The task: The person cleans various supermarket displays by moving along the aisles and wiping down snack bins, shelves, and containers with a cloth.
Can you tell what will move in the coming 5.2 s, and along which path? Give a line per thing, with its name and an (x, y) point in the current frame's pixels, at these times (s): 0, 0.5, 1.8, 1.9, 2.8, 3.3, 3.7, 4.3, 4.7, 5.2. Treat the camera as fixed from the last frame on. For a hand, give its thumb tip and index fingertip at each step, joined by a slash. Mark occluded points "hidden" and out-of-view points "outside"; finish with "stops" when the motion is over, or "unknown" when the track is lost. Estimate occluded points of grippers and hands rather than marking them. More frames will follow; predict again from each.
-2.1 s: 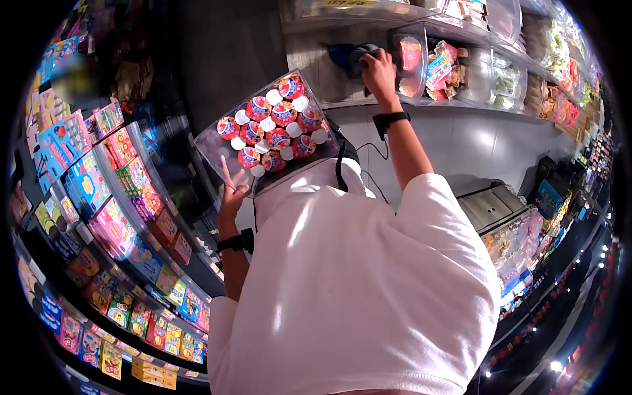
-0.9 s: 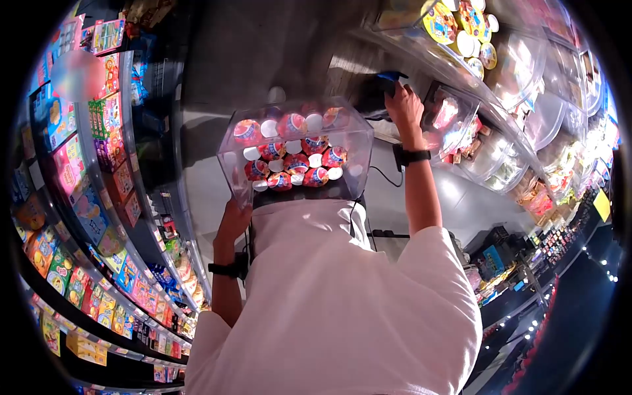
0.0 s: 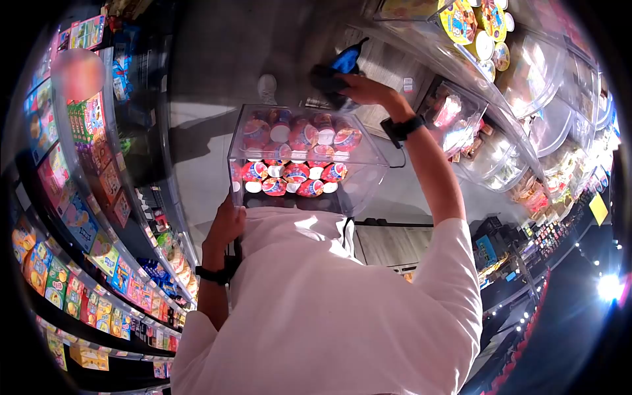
clear bin of red snack cups: (303, 161) (305, 159) (321, 133) (321, 132) (320, 129) (320, 121) stops
dark gray and blue cloth: (336, 76) (351, 62) (416, 160) (415, 130) (397, 156) (393, 153) (377, 163) (399, 140) (372, 191) (405, 171)
left hand: (243, 207)/(235, 188) (242, 207)/(234, 182) (252, 172)/(249, 124) (253, 172)/(249, 124) (255, 171)/(252, 131) (251, 162)/(251, 109) (252, 160)/(255, 105) (251, 162)/(252, 108) stops
right hand: (340, 91)/(333, 79) (377, 79)/(373, 61) (426, 142)/(424, 143) (422, 127)/(425, 127) (399, 140)/(406, 143) (398, 162)/(398, 153) (385, 180)/(382, 170) (384, 142)/(391, 128) (378, 184)/(380, 179) (416, 159)/(404, 154)

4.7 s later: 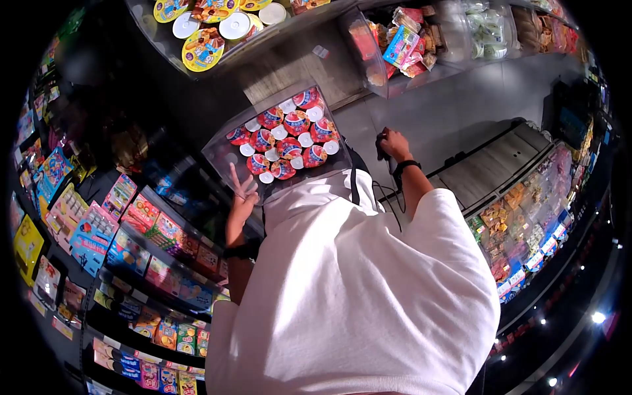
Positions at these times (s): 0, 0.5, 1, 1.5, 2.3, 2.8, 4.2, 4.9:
clear bin of red snack cups: (278, 138) (278, 138) (277, 139) (281, 123) (296, 91) (297, 89) (279, 112) (280, 108)
dark gray and blue cloth: (382, 146) (348, 124) (339, 127) (353, 118) (392, 102) (392, 94) (343, 84) (359, 102)
left hand: (255, 194)/(231, 167) (255, 195)/(231, 166) (255, 195)/(232, 168) (250, 188)/(225, 154) (264, 151)/(248, 127) (267, 148)/(241, 115) (237, 156)/(231, 162) (336, 79)/(349, 50)
right hand: (382, 137)/(383, 131) (340, 111)/(342, 111) (328, 123)/(336, 107) (344, 96)/(351, 95) (370, 53)/(382, 52) (363, 56)/(378, 53) (332, 46)/(342, 35) (348, 53)/(354, 46)

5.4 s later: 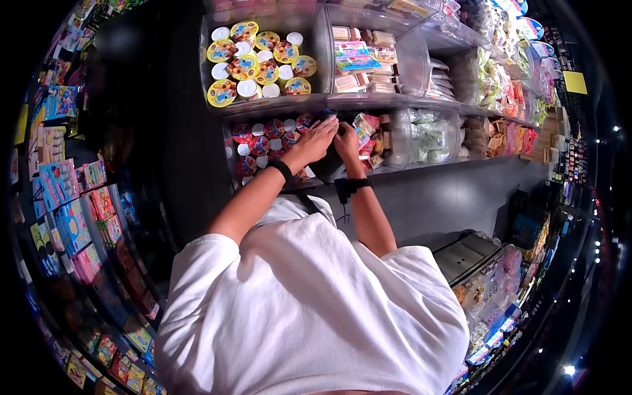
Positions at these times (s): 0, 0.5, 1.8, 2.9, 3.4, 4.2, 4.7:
dark gray and blue cloth: (329, 156) (326, 155) (341, 183) (412, 161) (405, 151) (388, 168) (380, 172)
left hand: (321, 141)/(338, 124) (323, 144)/(336, 128) (338, 170)/(342, 160) (414, 141)/(411, 136) (400, 143)/(392, 130) (365, 181)/(370, 166) (359, 181)/(360, 176)
right hand: (335, 128)/(338, 124) (332, 158)/(341, 147) (345, 193)/(346, 178) (423, 165)/(428, 158) (412, 140)/(411, 127) (407, 172)/(403, 163) (395, 170)/(395, 169)

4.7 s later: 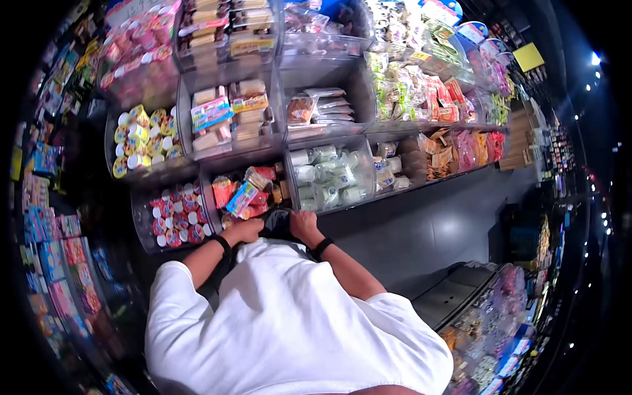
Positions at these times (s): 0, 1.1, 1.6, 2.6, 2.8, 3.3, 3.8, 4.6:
dark gray and blue cloth: (278, 223) (284, 195) (268, 152) (201, 205) (212, 233) (243, 271) (203, 254) (194, 177)
left hand: (254, 235)/(258, 230) (201, 192)/(194, 186) (207, 194)/(197, 183) (198, 233)/(190, 209) (213, 254)/(204, 230) (238, 280)/(238, 266) (212, 280)/(204, 258) (195, 199)/(185, 173)
right hand: (293, 219)/(295, 218) (294, 190)/(306, 181) (260, 153)/(273, 148) (207, 237)/(200, 227) (222, 262)/(213, 254) (248, 284)/(242, 258) (208, 256)/(202, 240) (192, 178)/(201, 163)

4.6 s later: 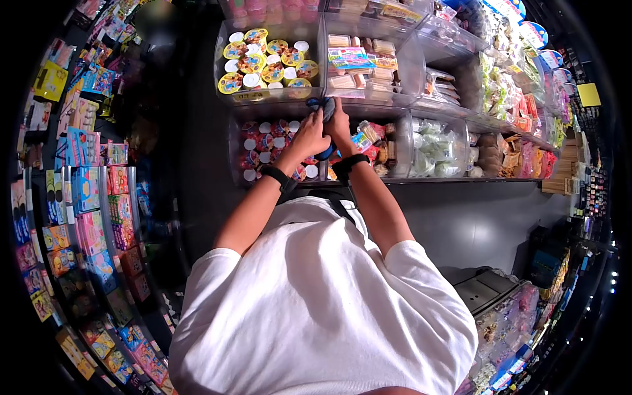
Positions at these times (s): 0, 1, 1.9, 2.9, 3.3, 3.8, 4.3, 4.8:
dark gray and blue cloth: (325, 114) (280, 129) (221, 151) (224, 152) (224, 133) (217, 148) (242, 178) (253, 184)
left hand: (325, 135)/(319, 107) (268, 142)/(270, 123) (212, 164)/(217, 147) (213, 161)/(226, 152) (219, 139)/(226, 128) (205, 155)/(215, 140) (230, 179)/(244, 164) (242, 194)/(244, 180)
right hand: (320, 114)/(332, 102) (280, 139)/(289, 118) (223, 163)/(229, 138) (224, 166)/(232, 146) (221, 146)/(231, 127) (222, 161)/(233, 142) (246, 190)/(253, 167) (261, 193)/(257, 172)

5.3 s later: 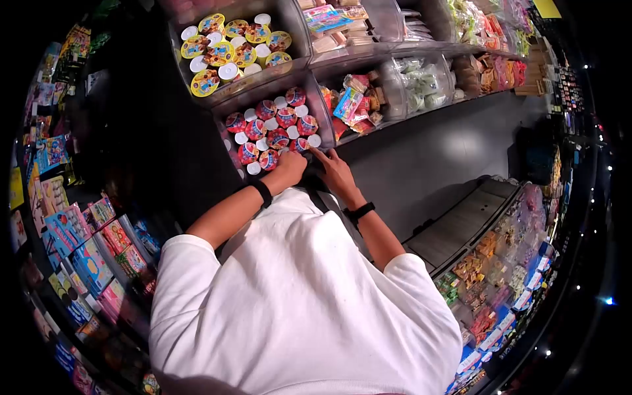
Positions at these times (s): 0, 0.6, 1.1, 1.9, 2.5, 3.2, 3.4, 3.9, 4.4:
dark gray and blue cloth: (311, 168) (316, 92) (331, 123) (338, 150) (362, 137) (373, 133) (396, 123) (400, 89) (400, 90)
left hand: (295, 170)/(295, 167) (316, 104)/(304, 85) (320, 131)/(322, 112) (320, 145)/(340, 124) (346, 155)/(358, 131) (370, 145)/(367, 132) (395, 133)/(386, 113) (397, 89)/(387, 94) (405, 103)/(395, 98)
right hand: (324, 172)/(314, 149) (325, 112)/(325, 87) (334, 139)/(336, 109) (342, 162)/(345, 151) (364, 154)/(366, 137) (382, 152)/(376, 138) (407, 139)/(402, 125) (411, 91)/(412, 74) (409, 90)/(403, 76)

